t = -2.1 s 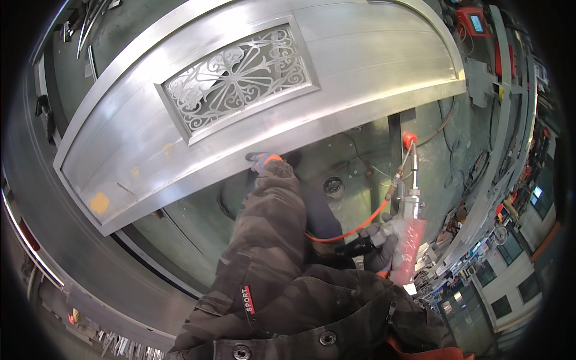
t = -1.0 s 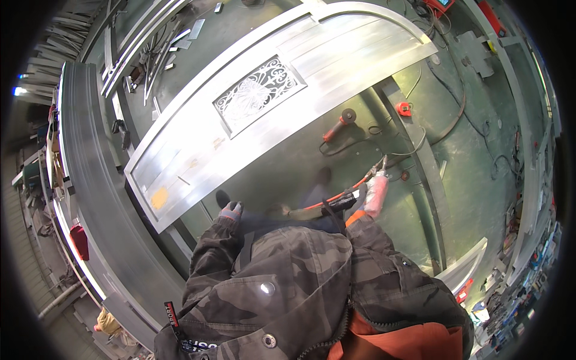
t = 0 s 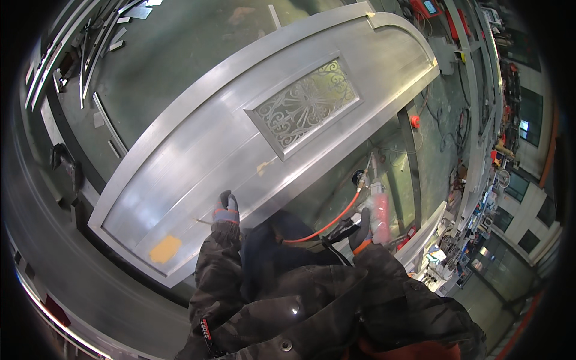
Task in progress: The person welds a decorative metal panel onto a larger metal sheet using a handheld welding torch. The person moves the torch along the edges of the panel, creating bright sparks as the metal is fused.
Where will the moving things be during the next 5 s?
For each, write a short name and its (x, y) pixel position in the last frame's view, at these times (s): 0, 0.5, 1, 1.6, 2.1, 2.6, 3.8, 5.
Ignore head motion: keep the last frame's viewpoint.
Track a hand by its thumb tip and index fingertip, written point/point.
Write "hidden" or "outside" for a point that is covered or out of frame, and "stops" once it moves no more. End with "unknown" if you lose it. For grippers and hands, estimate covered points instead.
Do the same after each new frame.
handheld welding torch with red bubble-wrapped body: (378, 207) (363, 223) (356, 168) (372, 146) (374, 143) (371, 143) (366, 146) (370, 153)
left hand: (230, 196)/(229, 192) (269, 99)/(257, 78) (222, 51)/(206, 46) (203, 42)/(194, 43) (195, 44)/(184, 40) (196, 44)/(184, 40) (205, 40)/(195, 39) (212, 41)/(200, 44)
right hand: (363, 213)/(350, 212) (352, 222)/(338, 222) (352, 173)/(338, 171) (371, 149)/(358, 144) (370, 143)/(361, 149) (368, 143)/(356, 151) (364, 148)/(354, 157) (371, 157)/(354, 151)

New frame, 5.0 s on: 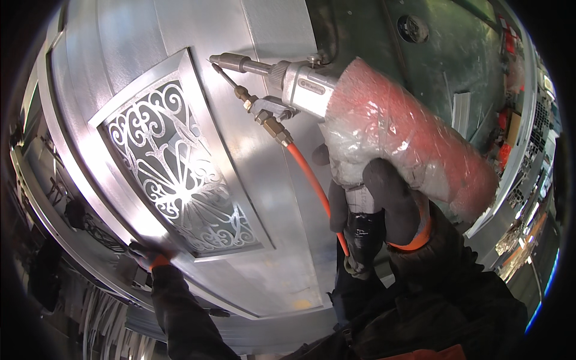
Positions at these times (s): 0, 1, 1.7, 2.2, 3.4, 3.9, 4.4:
handheld welding torch with red bubble-wrapped body: (364, 117) (325, 92) (329, 95) (333, 107) (335, 138) (369, 140) (340, 103)
right hand: (368, 165)/(323, 159) (323, 145)/(303, 181) (324, 137)/(309, 192) (330, 149)/(303, 167) (334, 182)/(312, 187) (377, 179)/(329, 179) (348, 138)/(307, 158)

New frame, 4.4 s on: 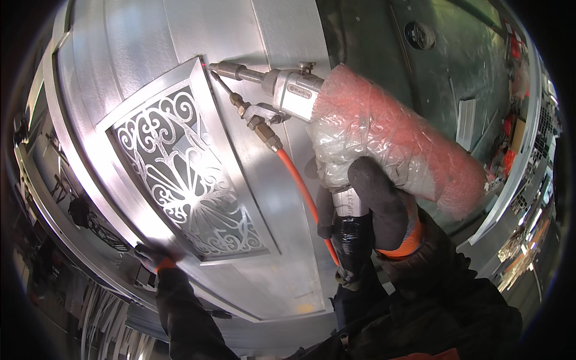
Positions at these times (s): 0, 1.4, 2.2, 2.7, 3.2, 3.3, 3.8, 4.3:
handheld welding torch with red bubble-wrapped body: (351, 119) (338, 103) (341, 120) (341, 132) (342, 145) (343, 148) (344, 160) (361, 177)
right hand: (358, 155)/(317, 171) (340, 153)/(323, 208) (336, 165)/(321, 211) (343, 174)/(325, 210) (341, 189)/(331, 214) (342, 191)/(328, 210) (336, 204)/(324, 213) (366, 220)/(341, 221)

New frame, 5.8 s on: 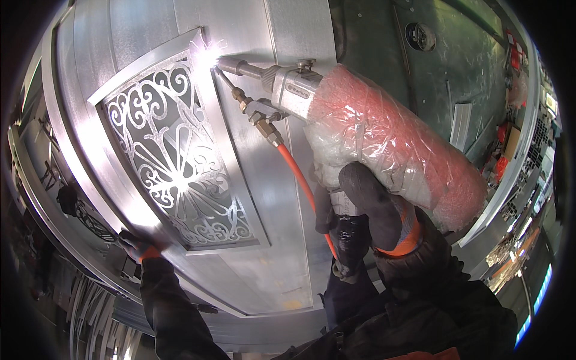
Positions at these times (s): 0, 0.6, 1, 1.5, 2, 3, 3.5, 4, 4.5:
handheld welding torch with red bubble-wrapped body: (347, 120) (374, 158) (370, 168) (362, 165) (354, 150) (386, 142) (505, 206) (482, 300) (461, 298)
left hand: (122, 233)/(121, 229) (122, 229)/(121, 226) (123, 229)/(121, 226) (123, 225)/(125, 224) (124, 225)/(121, 221) (127, 227)/(129, 222) (126, 217)/(128, 217) (126, 197)/(119, 198) (423, 282)/(447, 251)
right hand: (338, 169)/(315, 177) (377, 184)/(332, 177) (368, 208)/(330, 195) (365, 198)/(325, 184) (373, 169)/(321, 180) (404, 169)/(364, 184) (497, 241)/(474, 190) (472, 308)/(467, 283) (458, 306)/(463, 294)

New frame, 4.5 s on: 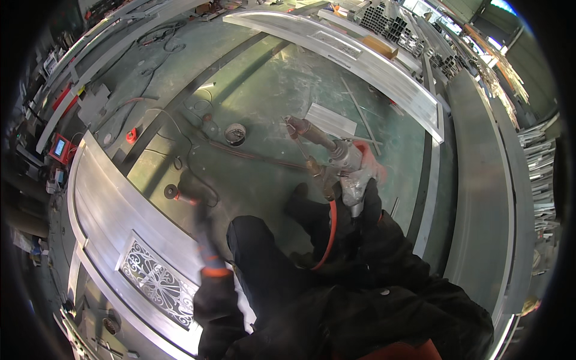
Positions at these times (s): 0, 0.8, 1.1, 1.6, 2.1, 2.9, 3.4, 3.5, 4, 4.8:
handheld welding torch with red bubble-wrapped body: (356, 168) (365, 162) (368, 164) (365, 165) (345, 164) (158, 218) (161, 228) (163, 227) (158, 226) (151, 227)
left hand: (208, 223)/(197, 204) (372, 164)/(368, 141) (383, 167)/(380, 144) (372, 161)/(367, 142) (237, 190)/(232, 163) (153, 339)/(155, 345) (163, 342)/(161, 350) stops
right hand: (374, 170)/(348, 167) (364, 177)/(342, 171) (364, 180)/(343, 174) (365, 182)/(345, 167) (366, 191)/(334, 178) (166, 223)/(170, 235) (163, 234)/(171, 242) (166, 233)/(172, 242) (161, 233)/(168, 240) (154, 233)/(163, 239)

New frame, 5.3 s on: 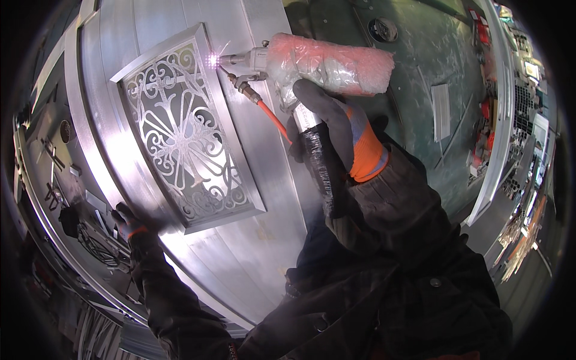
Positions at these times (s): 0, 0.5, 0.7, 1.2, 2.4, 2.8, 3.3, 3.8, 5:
handheld welding torch with red bubble-wrapped body: (295, 65) (298, 71) (301, 75) (304, 82) (313, 106) (309, 76) (298, 54) (294, 52) (294, 59)
right hand: (301, 85)/(293, 125) (301, 93)/(292, 114) (310, 94)/(297, 127) (311, 115)/(300, 122) (322, 140)/(313, 137) (324, 100)/(311, 123) (313, 78)/(300, 111) (308, 75)/(295, 111) (304, 79)/(293, 104)

